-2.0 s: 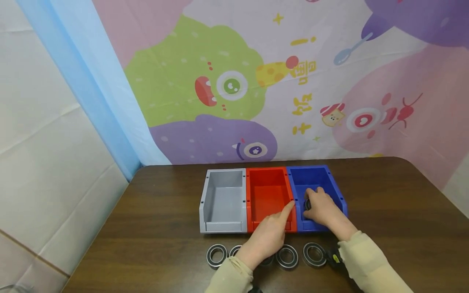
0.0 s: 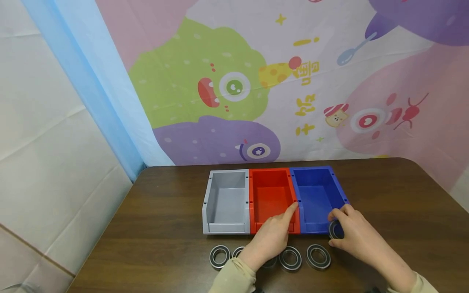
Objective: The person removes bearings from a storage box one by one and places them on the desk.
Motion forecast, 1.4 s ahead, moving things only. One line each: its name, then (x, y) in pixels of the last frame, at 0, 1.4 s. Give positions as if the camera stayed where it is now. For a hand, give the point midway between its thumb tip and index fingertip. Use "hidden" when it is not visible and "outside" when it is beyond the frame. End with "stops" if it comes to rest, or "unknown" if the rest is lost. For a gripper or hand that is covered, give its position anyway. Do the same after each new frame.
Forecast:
black and silver ball bearing: (336, 230) (337, 256)
right hand: (321, 229) (324, 257)

